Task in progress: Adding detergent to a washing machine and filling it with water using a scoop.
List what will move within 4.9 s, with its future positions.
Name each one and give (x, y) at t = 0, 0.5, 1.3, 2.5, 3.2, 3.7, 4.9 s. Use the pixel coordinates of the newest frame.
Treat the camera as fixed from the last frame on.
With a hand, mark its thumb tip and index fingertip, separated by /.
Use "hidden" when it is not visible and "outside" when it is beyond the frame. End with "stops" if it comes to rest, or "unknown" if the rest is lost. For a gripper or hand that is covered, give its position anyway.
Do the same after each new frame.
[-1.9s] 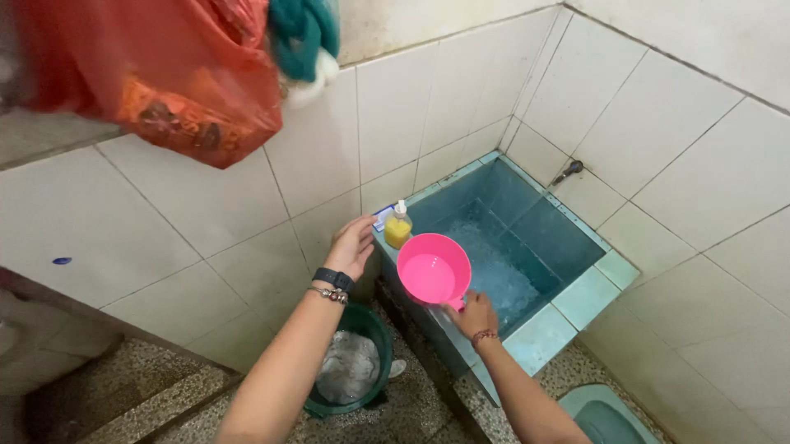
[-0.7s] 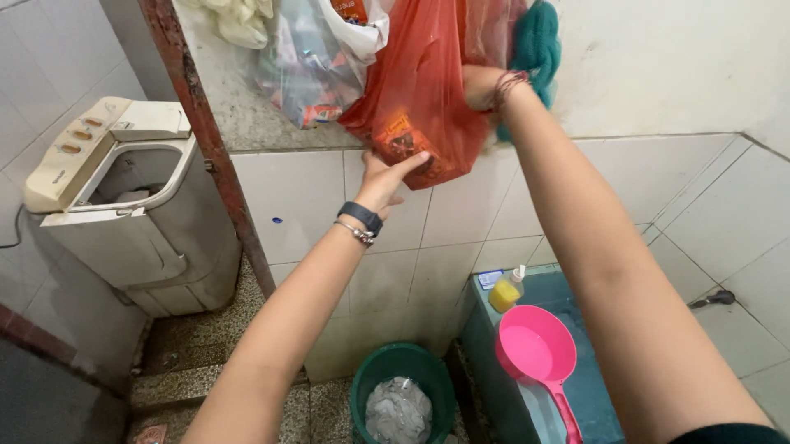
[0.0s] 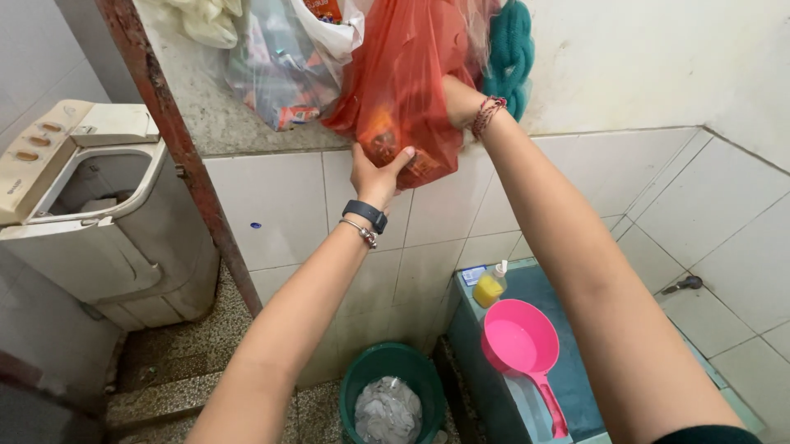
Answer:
red plastic bag: (405, 94) (402, 93) (421, 95) (405, 94) (388, 82) (389, 89) (483, 145)
strip of yellow-green Rinso detergent sachets: (389, 138) (390, 130) (491, 54) (489, 130) (454, 129) (455, 130) (510, 151)
left hand: (413, 150)/(371, 138) (405, 145)/(366, 138) (413, 159)/(377, 151) (470, 123)/(440, 104) (446, 133)/(435, 138) (448, 139)/(430, 141) (485, 167)/(484, 152)
right hand: (427, 108)/(412, 94) (420, 110)/(405, 88) (514, 26)/(511, 38) (505, 153)/(508, 158) (441, 62)/(426, 53) (446, 70)/(444, 38) (531, 115)/(543, 92)

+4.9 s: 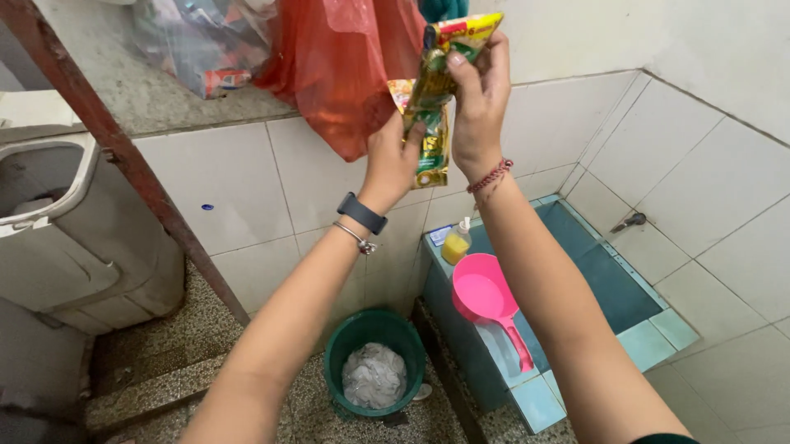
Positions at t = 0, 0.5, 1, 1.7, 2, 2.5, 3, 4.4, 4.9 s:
strip of yellow-green Rinso detergent sachets: (432, 99) (424, 128) (413, 159) (398, 200) (391, 243) (370, 281) (377, 311) (417, 268) (422, 263)
left hand: (422, 123)/(420, 108) (415, 110)/(423, 91) unknown
right hand: (454, 62)/(465, 36) (548, 39)/(485, 59) (502, 67)/(478, 85) (404, 152)/(386, 150) (411, 197)/(404, 170) (426, 234)/(416, 236) (411, 256)/(403, 257) (430, 198)/(419, 203) (442, 188)/(438, 204)

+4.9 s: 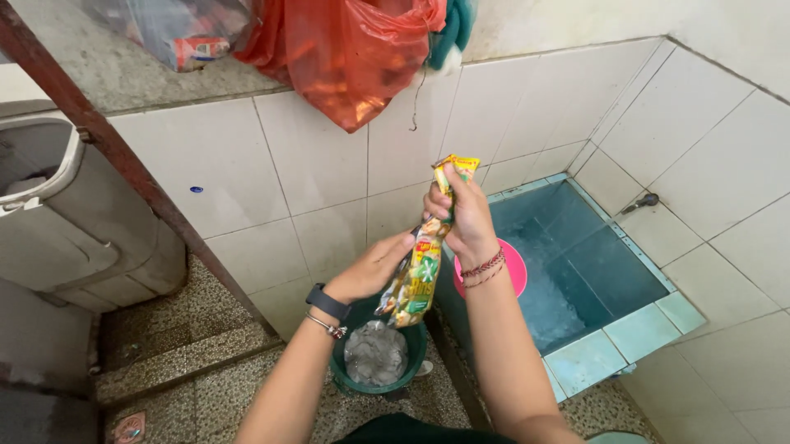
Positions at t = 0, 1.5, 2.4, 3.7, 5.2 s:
strip of yellow-green Rinso detergent sachets: (427, 244) (405, 249) (379, 240) (449, 256) (285, 244)
left hand: (411, 240)/(426, 233) (402, 255)/(398, 234) (379, 190)/(382, 195) (448, 199)/(446, 196) (267, 140)/(264, 133)
right hand: (450, 165)/(445, 182) (409, 182)/(400, 183) (392, 190)/(390, 188) (466, 203)/(468, 196) (300, 152)/(306, 148)

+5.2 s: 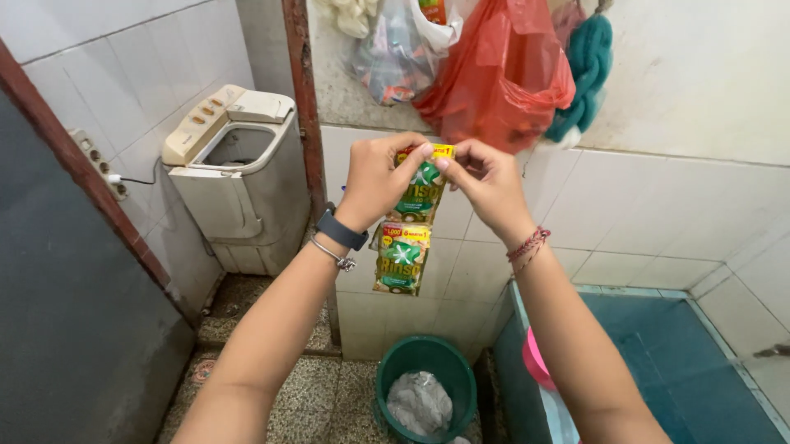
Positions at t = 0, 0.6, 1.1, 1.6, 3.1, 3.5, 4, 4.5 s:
red plastic bag: (500, 76) (500, 76) (500, 76) (483, 82) (503, 97) (496, 96) stops
strip of yellow-green Rinso detergent sachets: (409, 222) (437, 238) (439, 206) (410, 204) (411, 212) (411, 225) (404, 258) (343, 258)
left hand: (427, 148)/(425, 145) (445, 176)/(441, 173) (448, 171)/(460, 175) (417, 168)/(427, 175) (418, 174)/(427, 185) (421, 184)/(432, 194) (414, 209)/(426, 222) (341, 203)/(362, 219)
right hand: (441, 165)/(444, 165) (455, 192)/(452, 191) (468, 139)/(466, 143) (522, 93)/(513, 91) (551, 76)/(551, 74) (463, 128)/(462, 127) (423, 200)/(422, 211) (351, 199)/(356, 212)

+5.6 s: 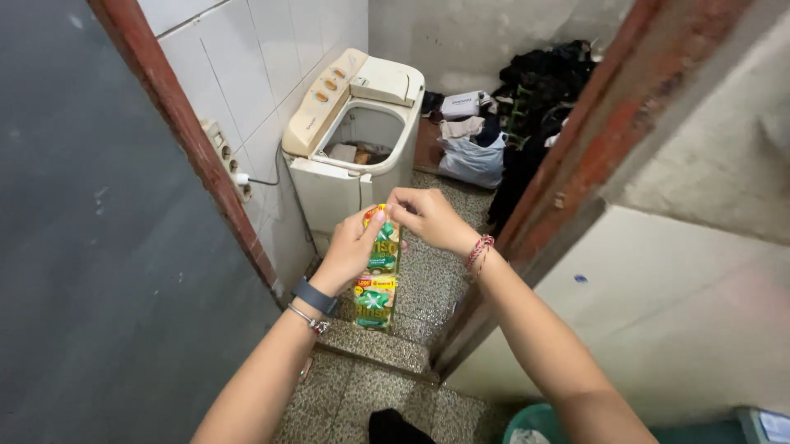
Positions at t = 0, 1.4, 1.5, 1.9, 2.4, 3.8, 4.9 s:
strip of yellow-green Rinso detergent sachets: (378, 269) (423, 70) (430, 64) (460, 70) (496, 59) outside outside
left hand: (384, 212)/(399, 213) (415, 20)/(414, 26) (424, 23)/(421, 27) (459, 42)/(455, 43) (503, 46)/(509, 46) outside outside
right hand: (389, 207)/(393, 213) (459, 78)/(460, 64) (469, 74)/(475, 54) (501, 53)/(503, 45) (512, 26)/(514, 26) outside outside

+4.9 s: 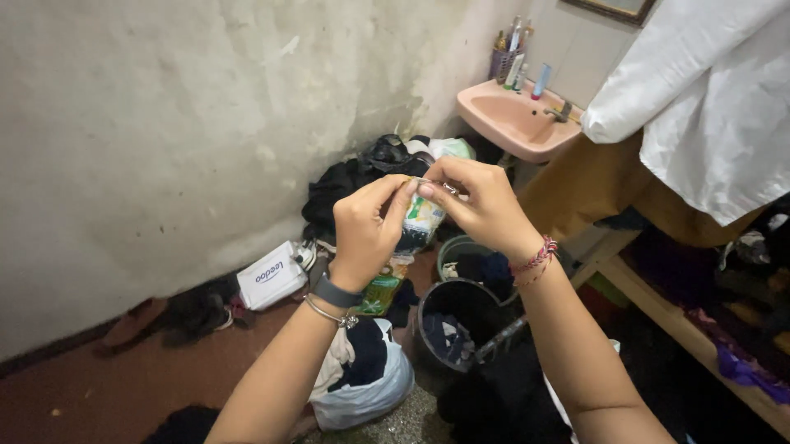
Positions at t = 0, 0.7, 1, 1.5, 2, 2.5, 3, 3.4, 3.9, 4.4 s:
strip of yellow-green Rinso detergent sachets: (402, 247) (378, 237) (384, 230) (414, 218) (430, 214) (426, 219) (409, 207) (485, 205) (598, 148) (680, 148)
left hand: (411, 184)/(411, 179) (379, 171)/(379, 169) (385, 166)/(384, 164) (425, 151)/(422, 151) (437, 144)/(435, 144) (432, 155)/(436, 143) (443, 142)/(456, 157) (524, 145)/(523, 160) (636, 96)/(642, 108) (737, 109)/(749, 116)
right hand: (422, 191)/(431, 186) (394, 175)/(402, 174) (401, 168)/(411, 167) (442, 170)/(445, 172) (455, 152)/(452, 152) (452, 155)/(452, 157) (460, 137)/(460, 143) (540, 130)/(538, 138) (657, 77)/(653, 86) (758, 97)/(751, 106)

